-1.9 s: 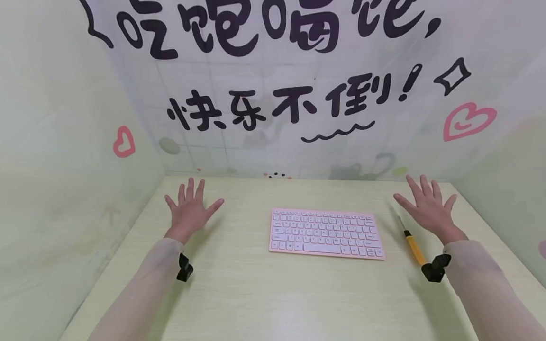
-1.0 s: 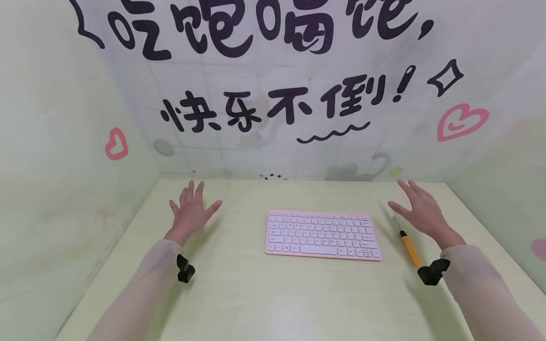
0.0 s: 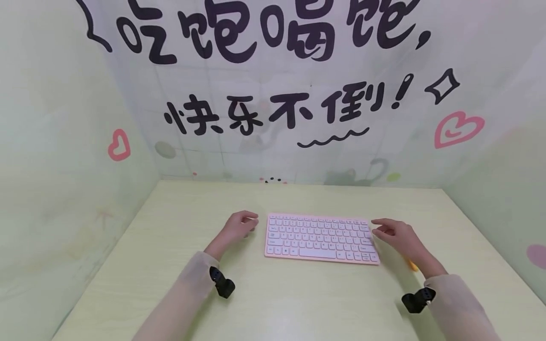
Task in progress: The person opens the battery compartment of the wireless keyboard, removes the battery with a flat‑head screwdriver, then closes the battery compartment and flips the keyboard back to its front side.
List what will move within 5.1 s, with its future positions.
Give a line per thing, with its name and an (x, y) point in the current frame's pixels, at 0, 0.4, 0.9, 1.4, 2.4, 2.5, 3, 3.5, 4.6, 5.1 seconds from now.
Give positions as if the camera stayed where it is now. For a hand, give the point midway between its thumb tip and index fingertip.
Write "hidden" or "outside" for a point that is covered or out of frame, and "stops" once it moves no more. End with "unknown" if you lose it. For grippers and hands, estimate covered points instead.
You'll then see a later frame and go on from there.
pink wireless keyboard: (321, 238) (321, 238) (321, 237) (321, 237) (321, 234) (321, 234) (321, 232) (320, 229) (317, 225) (316, 222)
left hand: (258, 220) (270, 224) (273, 225) (271, 225) (270, 221) (270, 221) (270, 218) (269, 212) (267, 207) (266, 202)
right hand: (375, 230) (372, 234) (370, 233) (371, 232) (372, 230) (372, 230) (371, 227) (370, 224) (368, 223) (366, 222)

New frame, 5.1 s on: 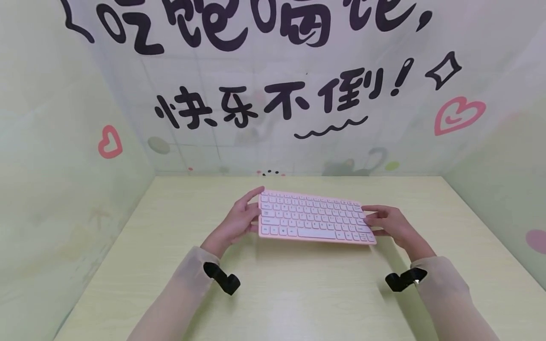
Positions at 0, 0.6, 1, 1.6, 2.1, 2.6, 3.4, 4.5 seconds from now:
pink wireless keyboard: (315, 216) (316, 212) (314, 206) (308, 205) (305, 201) (303, 200) (295, 194) (298, 189)
left hand: (263, 197) (265, 191) (263, 182) (259, 176) (258, 171) (258, 170) (257, 165) (270, 162)
right hand: (365, 215) (364, 213) (359, 212) (351, 214) (347, 213) (330, 216) (309, 220) (318, 211)

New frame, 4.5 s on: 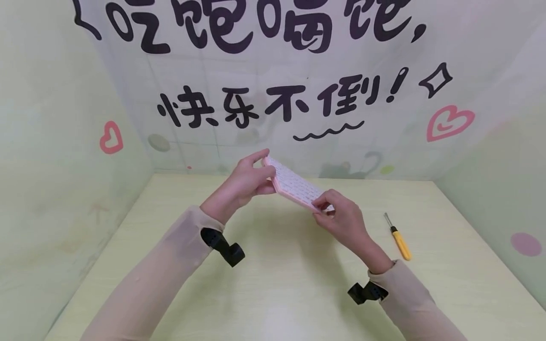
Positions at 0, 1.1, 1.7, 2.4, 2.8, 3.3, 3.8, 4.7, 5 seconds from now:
pink wireless keyboard: (298, 188) (308, 178) (311, 181) (315, 180) (316, 179) (322, 174) (334, 172) (341, 167) (339, 167)
left hand: (271, 161) (301, 141) (314, 132) (325, 134) (331, 136) (337, 150) (338, 173) (296, 200) (283, 202)
right hand: (317, 210) (322, 200) (324, 196) (327, 193) (328, 192) (334, 190) (346, 187) (356, 184) (356, 181)

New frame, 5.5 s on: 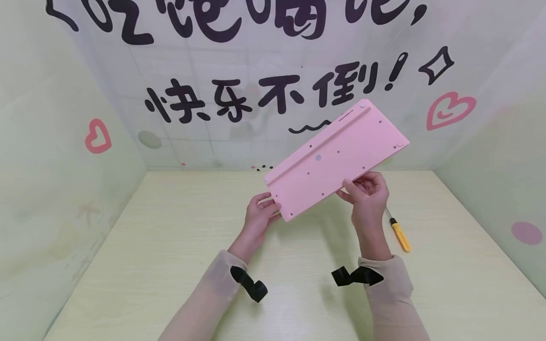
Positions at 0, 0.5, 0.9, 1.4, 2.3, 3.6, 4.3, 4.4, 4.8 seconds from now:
pink wireless keyboard: (335, 160) (336, 161) (335, 162) (328, 167) (318, 186) (319, 216) (317, 222) stops
left hand: (276, 200) (275, 197) (274, 197) (265, 198) (255, 202) (265, 217) (267, 223) stops
right hand: (353, 176) (354, 176) (353, 176) (366, 169) (382, 172) (372, 217) (369, 225) stops

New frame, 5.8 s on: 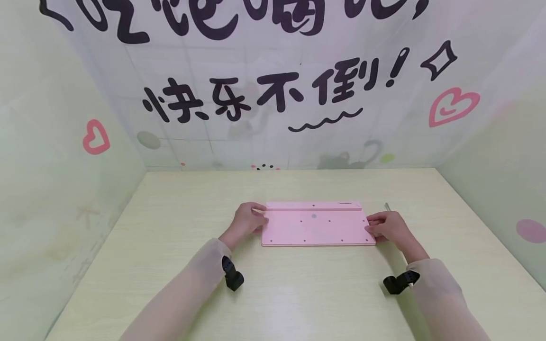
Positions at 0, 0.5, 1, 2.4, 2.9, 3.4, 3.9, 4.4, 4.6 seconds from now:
left hand: (268, 217) (290, 204) (315, 205) (340, 201) (342, 202) (345, 206) stops

